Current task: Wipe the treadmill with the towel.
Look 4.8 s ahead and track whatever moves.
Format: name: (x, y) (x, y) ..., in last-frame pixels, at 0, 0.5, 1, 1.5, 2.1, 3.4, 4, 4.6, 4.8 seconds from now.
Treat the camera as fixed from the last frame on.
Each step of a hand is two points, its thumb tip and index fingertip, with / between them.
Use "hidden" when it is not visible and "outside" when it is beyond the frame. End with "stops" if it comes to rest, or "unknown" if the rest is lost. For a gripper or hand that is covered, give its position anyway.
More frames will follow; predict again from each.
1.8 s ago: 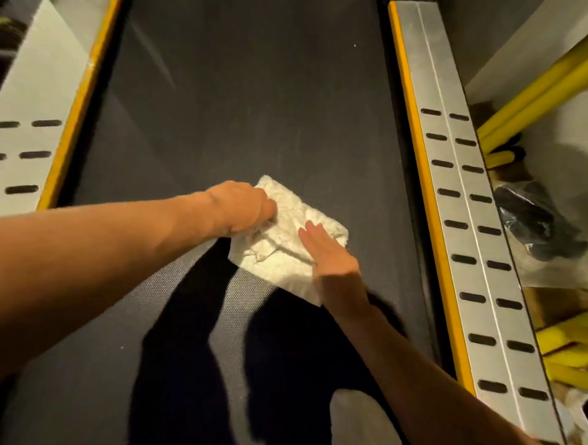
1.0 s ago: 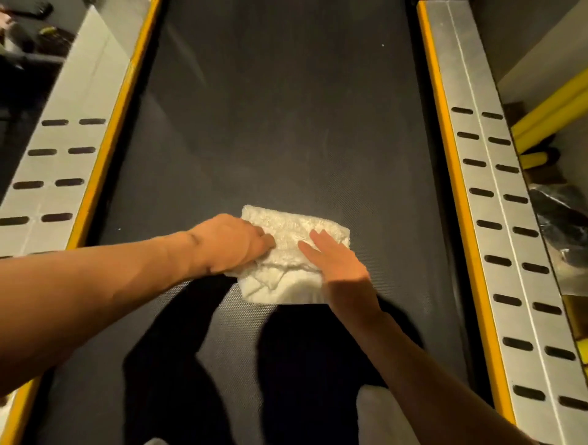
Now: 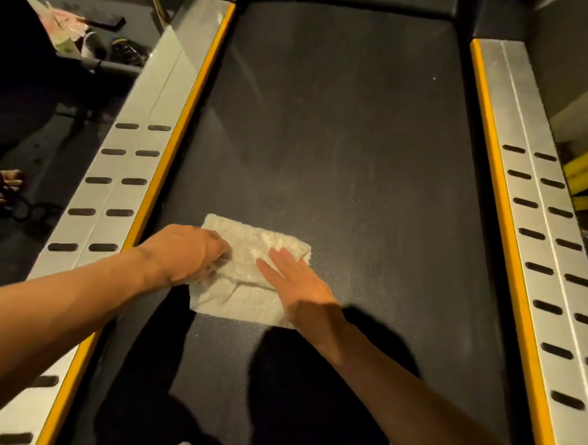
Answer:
white towel: (248, 270) (210, 265) (180, 279) (180, 303) (267, 284) (399, 311) (430, 320) (447, 318) (429, 334)
left hand: (222, 268)/(238, 254) (183, 267)/(195, 246) (156, 280)/(166, 263) (169, 308)/(174, 294) (257, 306)/(258, 292) (375, 320)/(368, 312) (394, 326)/(407, 320) (427, 327)/(427, 317) (395, 329)/(401, 321)
right hand: (284, 283)/(257, 256) (256, 273)/(222, 253) (215, 277)/(190, 264) (219, 293)/(199, 290) (295, 266)/(271, 256) (414, 325)/(415, 302) (466, 326)/(446, 316) (472, 319)/(476, 298) (460, 360)/(452, 328)

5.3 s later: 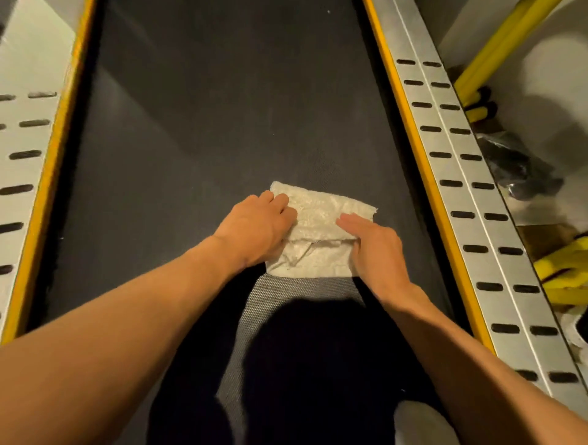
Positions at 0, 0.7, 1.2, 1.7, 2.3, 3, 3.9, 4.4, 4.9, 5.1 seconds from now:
white towel: (318, 231) (238, 243) (206, 260) (178, 273) (147, 271) (111, 296) (214, 257) (252, 246) (308, 265) (318, 258)
left hand: (289, 228)/(291, 211) (209, 251)/(207, 238) (183, 270)/(187, 256) (153, 284)/(160, 260) (121, 290)/(116, 282) (78, 315)/(78, 306) (199, 283)/(187, 253) (240, 260)/(230, 222) (283, 276)/(293, 232) (290, 266)/(303, 224)
right hand: (368, 245)/(344, 218) (256, 258)/(251, 235) (235, 265)/(223, 249) (214, 277)/(190, 261) (189, 267)/(153, 245) (165, 285)/(118, 278) (246, 255)/(216, 239) (282, 254)/(258, 231) (335, 278)/(317, 249) (358, 251)/(343, 235)

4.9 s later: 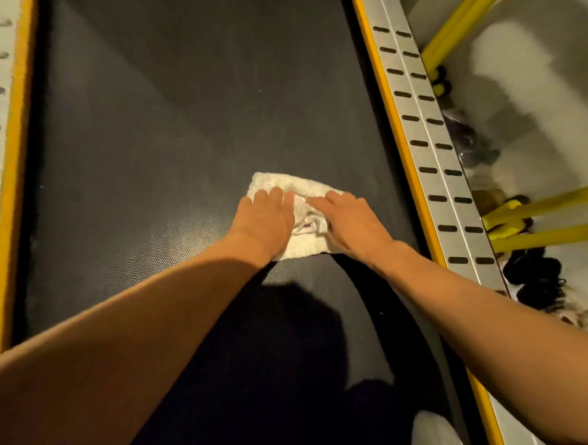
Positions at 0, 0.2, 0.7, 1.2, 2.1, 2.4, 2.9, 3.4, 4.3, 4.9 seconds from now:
white towel: (300, 214) (309, 208) (329, 205) (347, 217) (330, 268) (291, 256) (241, 277) (206, 292) (132, 309) (125, 353)
left hand: (278, 224)/(287, 183) (284, 214)/(295, 176) (316, 208)/(323, 176) (340, 218)/(340, 189) (300, 280)/(321, 243) (261, 263)/(278, 224) (207, 292)/(218, 250) (177, 318)/(179, 272) (103, 341)/(90, 293) (80, 410)/(85, 338)
right hand: (325, 225)/(308, 200) (344, 201)/(331, 188) (361, 211)/(350, 197) (374, 224)/(364, 204) (362, 274)/(350, 259) (316, 265)/(323, 272) (272, 283)/(282, 287) (250, 283)/(228, 272) (183, 292)/(160, 286) (179, 327)/(148, 317)

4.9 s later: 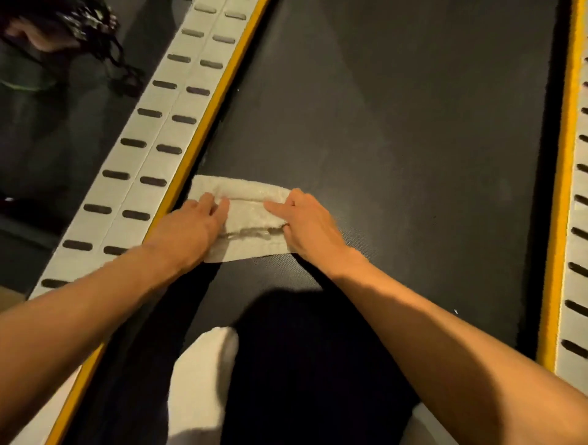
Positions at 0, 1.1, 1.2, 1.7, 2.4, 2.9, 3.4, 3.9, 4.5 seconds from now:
white towel: (243, 218) (328, 227) (332, 221) (374, 240) (410, 266) (434, 276) (466, 295) (442, 292) (357, 266)
left hand: (206, 238)/(227, 193) (301, 231)/(312, 199) (300, 225)/(312, 195) (353, 236)/(362, 207) (390, 272)/(397, 241) (408, 272)/(430, 244) (431, 294)/(457, 263) (409, 289)/(431, 265) (342, 259)/(365, 238)
right hand: (283, 221)/(266, 204) (375, 240)/(357, 217) (370, 228)/(360, 214) (413, 267)/(404, 240) (465, 277)/(443, 257) (482, 309)/(469, 278) (514, 330)/(499, 299) (481, 317)/(483, 292) (382, 293)/(373, 258)

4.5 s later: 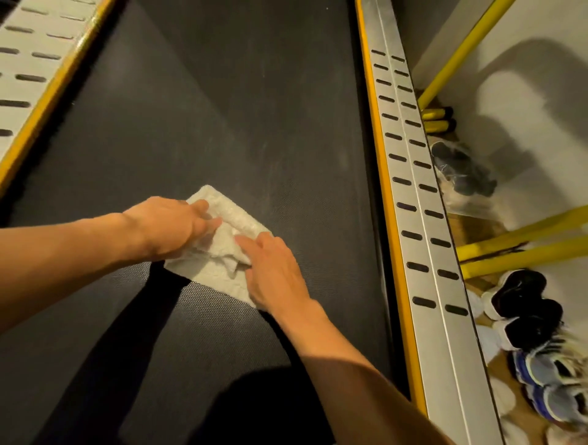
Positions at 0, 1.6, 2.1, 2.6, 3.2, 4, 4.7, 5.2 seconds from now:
white towel: (223, 246) (88, 250) (44, 253) (47, 280) (130, 283) (241, 298) (276, 313) (308, 327)
left hand: (204, 242)/(228, 219) (43, 271)/(49, 239) (22, 249)/(3, 265) (11, 323)/(2, 286) (98, 299)/(104, 269) (215, 316)/(218, 283) (232, 325)/(257, 291) unknown
right hand: (253, 265)/(236, 234) (137, 250)/(116, 227) (94, 252)/(69, 232) (95, 273)/(69, 254) (177, 281)/(152, 258) (291, 322)/(260, 280) (318, 346)/(303, 303) (340, 355)/(329, 322)

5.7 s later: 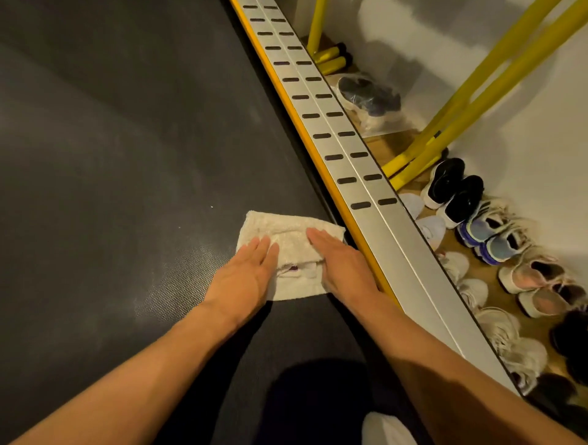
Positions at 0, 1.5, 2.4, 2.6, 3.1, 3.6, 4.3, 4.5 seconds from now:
white towel: (292, 254) (204, 282) (106, 315) (106, 321) (53, 343) (25, 391) (121, 365) (172, 323)
left hand: (268, 267)/(283, 228) (169, 306)/(165, 305) (62, 353)/(71, 331) (46, 366)/(57, 331) outside outside (104, 394)/(94, 364) (164, 385)/(146, 337)
right hand: (326, 258)/(311, 226) (261, 298)/(224, 270) (176, 319)/(124, 297) (180, 317)/(130, 288) (145, 321)/(82, 315) (2, 410)/(4, 381) (123, 379)/(100, 359) (178, 330)/(154, 312)

